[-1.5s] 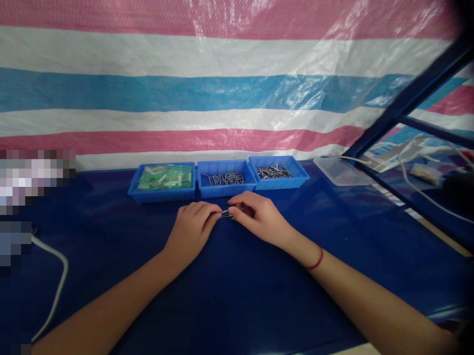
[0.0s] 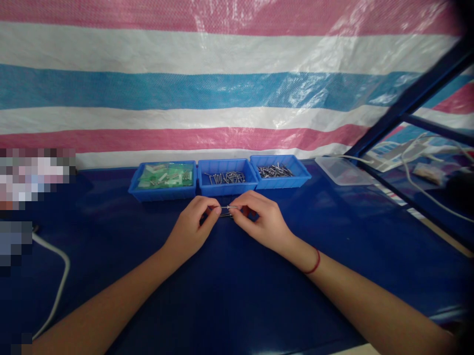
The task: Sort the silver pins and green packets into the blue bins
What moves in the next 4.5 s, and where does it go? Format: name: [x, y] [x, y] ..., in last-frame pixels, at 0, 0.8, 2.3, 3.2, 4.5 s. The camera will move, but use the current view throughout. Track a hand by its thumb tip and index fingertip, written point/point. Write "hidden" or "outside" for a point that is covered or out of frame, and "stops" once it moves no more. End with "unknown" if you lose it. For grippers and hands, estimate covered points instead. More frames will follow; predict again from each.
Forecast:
left hand: [218, 211]/[220, 212] [222, 217]/[224, 217] [219, 212]/[219, 211] [224, 221]/[225, 222] [221, 213]/[221, 212]
right hand: [233, 213]/[232, 217] [248, 187]/[243, 186] [233, 211]/[230, 212] [254, 185]/[252, 187] [230, 214]/[228, 217]

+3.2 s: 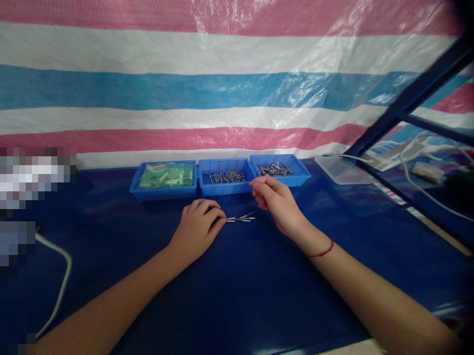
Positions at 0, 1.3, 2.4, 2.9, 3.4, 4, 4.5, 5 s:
silver pin: hidden hidden [228, 214] [225, 212] [226, 209] [267, 172] hidden hidden
left hand: [225, 220]/[225, 221] [221, 212]/[222, 211] [224, 218]/[226, 217] [222, 213]/[222, 212] [220, 212]/[222, 211] [224, 217]/[228, 205] [234, 238]/[244, 226] [222, 219]/[230, 217]
right hand: [255, 185]/[253, 186] [231, 213]/[229, 216] [232, 212]/[231, 214] [228, 218]/[227, 221] [231, 214]/[229, 215] [276, 170]/[268, 181] [254, 186]/[251, 186] [234, 219]/[230, 220]

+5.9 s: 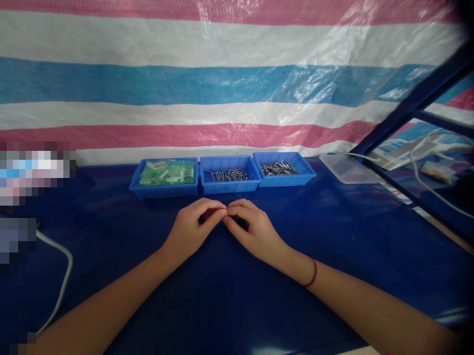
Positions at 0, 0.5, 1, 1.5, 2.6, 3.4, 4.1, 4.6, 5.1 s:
silver pin: [226, 210] [230, 208] [271, 169] hidden hidden hidden hidden hidden hidden
silver pin: hidden hidden [248, 213] [248, 213] [228, 210] [227, 209] [256, 170] [268, 168] hidden
silver pin: hidden hidden [240, 209] [242, 205] [227, 202] [227, 202] [227, 202] [232, 205] [228, 207]
left hand: [223, 213]/[225, 213] [220, 210]/[223, 209] [227, 218]/[229, 204] [240, 244]/[247, 223] [224, 214]/[223, 202] [222, 212]/[223, 212] [225, 216]/[228, 208] [226, 220]/[235, 210] [221, 210]/[225, 204]
right hand: [227, 220]/[221, 220] [233, 212]/[227, 208] [280, 165]/[267, 175] [254, 199]/[249, 204] [232, 214]/[229, 215] [230, 215]/[228, 215] [266, 175]/[265, 176] [274, 172]/[268, 169] [233, 211]/[230, 210]

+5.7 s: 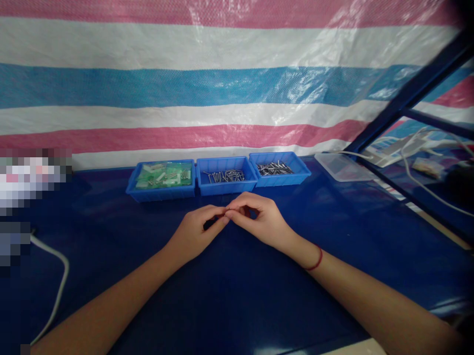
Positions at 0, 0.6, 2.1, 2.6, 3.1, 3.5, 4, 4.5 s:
blue plastic bin: [162, 182] [162, 182] [162, 182] [162, 182] [162, 182] [165, 183] [162, 191] [160, 216]
pile of green packets: [164, 175] [164, 175] [164, 175] [164, 175] [164, 175] [171, 176] [170, 183] [169, 208]
silver pin: [224, 212] [238, 180] hidden hidden hidden hidden hidden hidden
left hand: [228, 220]/[231, 220] [222, 213]/[221, 201] [240, 246]/[241, 229] [241, 239]/[244, 229] [225, 224]/[227, 212] [176, 189]/[169, 188] [173, 206]/[165, 205] [178, 231]/[170, 187]
right hand: [230, 215]/[228, 216] [249, 190]/[245, 194] unknown

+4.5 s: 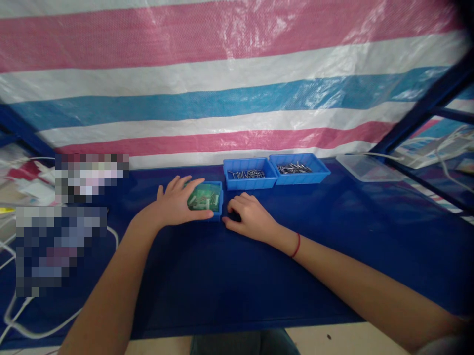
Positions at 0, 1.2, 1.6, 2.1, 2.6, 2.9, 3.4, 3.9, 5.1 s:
blue plastic bin: [196, 202] [268, 202] [279, 200] [334, 185] [290, 169] [190, 137] [196, 177] stops
pile of green packets: [201, 197] [239, 204] [249, 218] [254, 221] [254, 221] [254, 221] [254, 221] [254, 221] [262, 213]
left hand: [210, 214]/[203, 180] [259, 231]/[242, 183] [251, 223]/[247, 191] [263, 240]/[264, 212] [260, 217]/[257, 202] [185, 172]/[184, 161] [184, 190]/[189, 184] [185, 190]/[192, 185] [249, 223]/[249, 206]
right hand: [224, 221]/[230, 215] [267, 209]/[259, 175] [277, 209]/[265, 181] [326, 189]/[319, 161] unknown

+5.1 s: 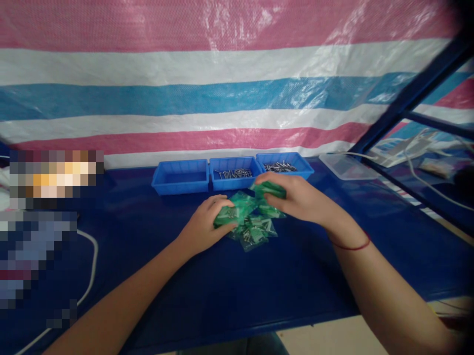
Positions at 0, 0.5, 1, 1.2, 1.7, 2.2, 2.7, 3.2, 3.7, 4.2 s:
blue plastic bin: [235, 173] [235, 173] [235, 173] [235, 173] [235, 173] [234, 173] [258, 158] [285, 205] [247, 210] [241, 220]
pile of green packets: [248, 215] [244, 218] [247, 219] [253, 215] [251, 218] [252, 218] [252, 218] [239, 218] [228, 219] [226, 224]
bunch of dark metal pins: [235, 174] [235, 174] [235, 174] [235, 174] [235, 174] [234, 174] [247, 157] [272, 208] [250, 215] [237, 232]
left hand: [235, 225]/[235, 208] [242, 240]/[233, 193] [240, 235]/[235, 208] [236, 228]/[233, 209] [227, 213]/[228, 207] [242, 240]/[235, 214] [231, 224]/[236, 212] [230, 202]/[229, 196] [232, 204]/[228, 196] [236, 211]/[241, 196]
right hand: [267, 198]/[252, 186] [244, 232]/[230, 199] [269, 208]/[253, 201] [280, 195]/[266, 182] [267, 203]/[257, 188] [253, 181]/[252, 178] [291, 168]/[286, 163] [320, 211]/[306, 205] [260, 217]/[268, 219] [238, 220]/[254, 220]

